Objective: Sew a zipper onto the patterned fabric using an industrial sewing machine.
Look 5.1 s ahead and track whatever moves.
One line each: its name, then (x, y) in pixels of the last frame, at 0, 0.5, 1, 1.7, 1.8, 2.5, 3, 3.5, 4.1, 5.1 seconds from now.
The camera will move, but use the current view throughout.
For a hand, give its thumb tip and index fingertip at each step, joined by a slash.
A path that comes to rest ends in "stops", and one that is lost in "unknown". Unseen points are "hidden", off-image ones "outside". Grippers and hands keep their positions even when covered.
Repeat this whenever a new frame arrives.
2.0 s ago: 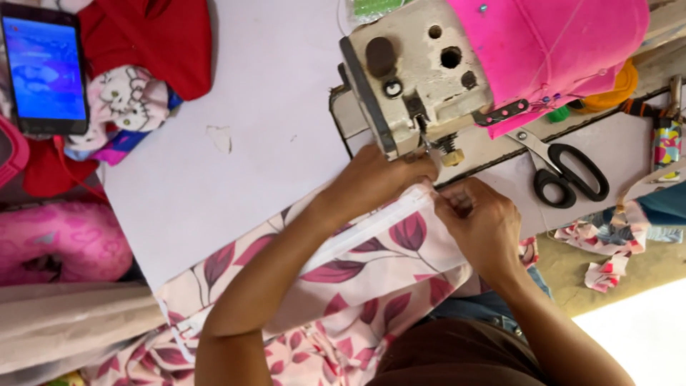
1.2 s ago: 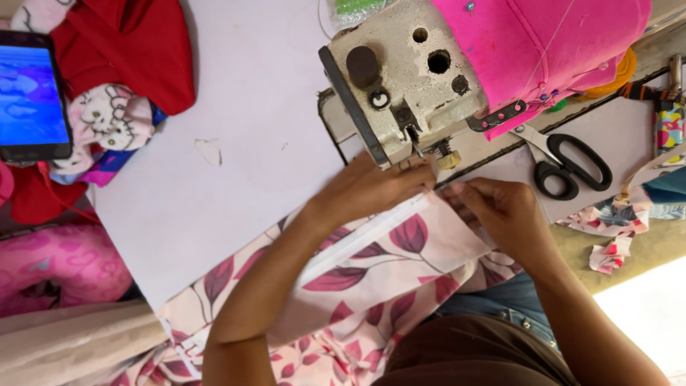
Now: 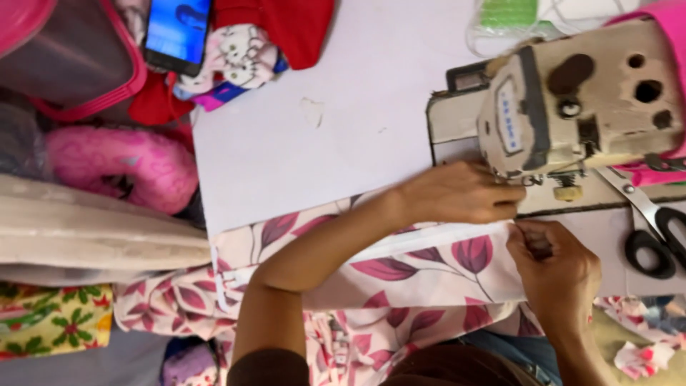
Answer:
pink leaf-patterned fabric with white zipper: (370, 284) (368, 275) (378, 269) (370, 273) (365, 274) (360, 271) (363, 278) stops
left hand: (501, 193)/(499, 206) (497, 199)/(492, 203) (495, 192)/(492, 183) (484, 177)/(487, 165) (479, 177)/(488, 165) (479, 185)/(495, 185) (482, 194)/(514, 186) (476, 192)/(492, 180) (477, 177)/(484, 159) (482, 186)/(505, 179)
right hand: (515, 234)/(519, 228) (509, 213)/(511, 221) (512, 209)/(509, 214) (512, 204)/(506, 196) (511, 203)/(502, 195) (503, 200)/(499, 198) (504, 216)/(506, 209) (496, 209)/(495, 205) stops

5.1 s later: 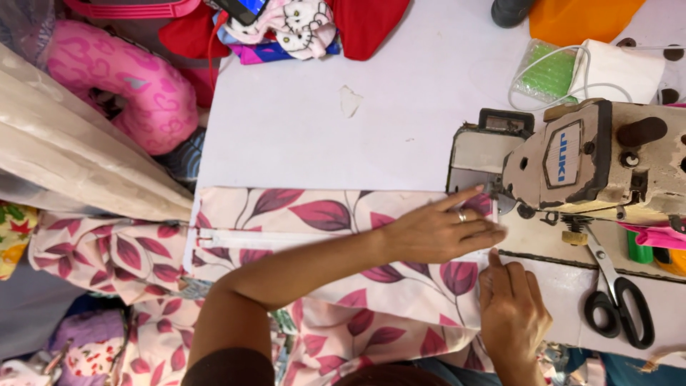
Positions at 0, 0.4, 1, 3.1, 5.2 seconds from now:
left hand: (481, 235)/(506, 236) (477, 236)/(495, 241) (471, 249)/(497, 255) (468, 270)/(484, 267) (472, 266)/(492, 264)
right hand: (491, 260)/(491, 255) (491, 262)/(491, 258) (490, 266)/(493, 256) (485, 58)/(493, 44) unknown

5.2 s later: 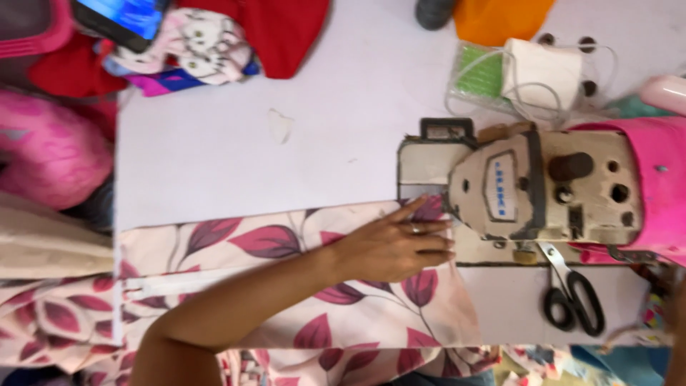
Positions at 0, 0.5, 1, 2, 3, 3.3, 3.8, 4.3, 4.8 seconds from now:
pink leaf-patterned fabric with white zipper: (305, 309) (306, 310) (311, 314) (337, 319) (342, 316) (342, 315) (339, 315) stops
left hand: (432, 266)/(450, 260) (437, 265)/(456, 262) (435, 265)/(454, 263) (460, 262)/(471, 260) (474, 263)/(475, 259) (465, 250)/(478, 249) (446, 253)/(468, 259) (446, 255)/(465, 258) (439, 252)/(464, 258)

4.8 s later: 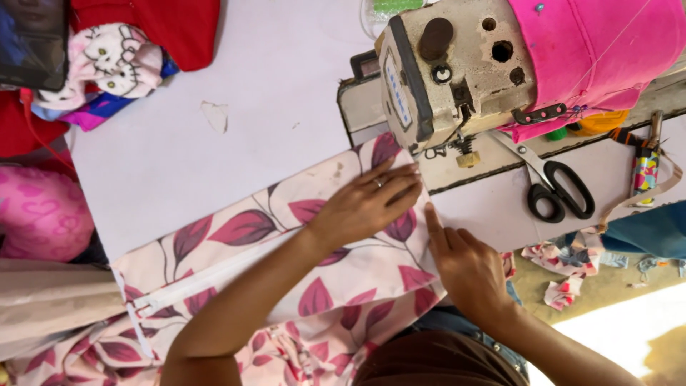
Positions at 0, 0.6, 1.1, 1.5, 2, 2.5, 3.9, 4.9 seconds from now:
pink leaf-patterned fabric with white zipper: (314, 279) (314, 279) (314, 278) (313, 278) (313, 275) (314, 272) (312, 265) (295, 278)
left hand: (397, 193)/(419, 191) (397, 195)/(423, 189) (396, 195)/(423, 189) (411, 192)/(420, 184) (411, 189)/(418, 181) (413, 188)/(417, 180) (410, 183)/(404, 184) (287, 269)/(241, 234)
right hand: (445, 236)/(431, 207) (448, 236)/(430, 210) (446, 235)/(429, 208) (439, 234)/(427, 207) (436, 228)/(428, 200) (437, 228)/(428, 201) (436, 216)/(428, 199) (444, 228)/(446, 203)

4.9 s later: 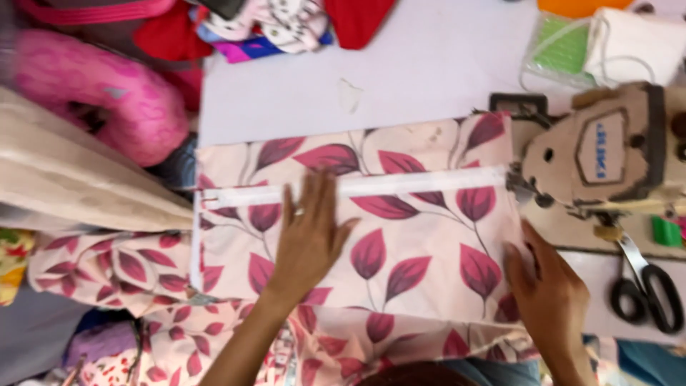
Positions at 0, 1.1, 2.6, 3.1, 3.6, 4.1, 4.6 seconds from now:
pink leaf-patterned fabric with white zipper: (359, 236) (334, 216) (327, 213) (332, 212) (332, 212) (333, 210) (334, 205)
left hand: (360, 223)/(334, 175) (258, 169)/(230, 128) (478, 303)/(475, 291) (474, 186)/(478, 181) (466, 182)/(473, 185) (474, 196)/(477, 196) (473, 207)/(475, 208)
right hand: (513, 248)/(526, 225) (484, 295)/(495, 287) (473, 231)/(478, 236) (476, 236)/(488, 231) (484, 236)/(486, 231) (487, 238)/(488, 219) (483, 231)/(482, 215)

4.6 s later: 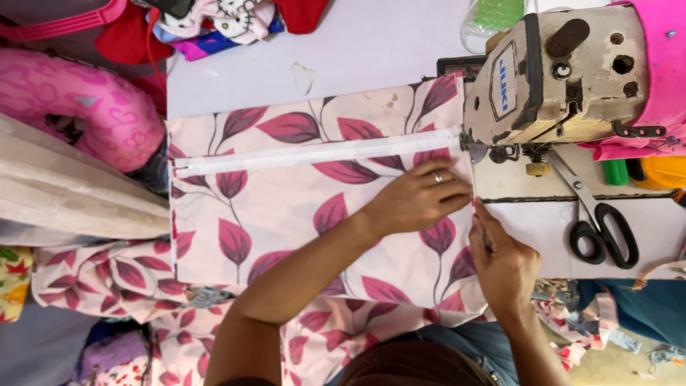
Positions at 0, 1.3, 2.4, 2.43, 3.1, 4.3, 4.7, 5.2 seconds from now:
pink leaf-patterned fabric with white zipper: (326, 212) (324, 210) (321, 216) (323, 215) (319, 213) (306, 214) stops
left hand: (463, 200)/(466, 201) (451, 202)/(470, 206) (447, 185)/(470, 189) (445, 185)/(467, 189) (438, 172)/(452, 179) (434, 190)/(461, 190) (433, 184)/(460, 187) (449, 184)/(455, 184)
right hand: (477, 223)/(474, 207) (471, 223)/(481, 202) (473, 231)/(473, 211) (473, 231)/(472, 211) (467, 228)/(466, 208) (462, 233)/(464, 207) (461, 229)/(463, 203) (467, 227)/(460, 201)

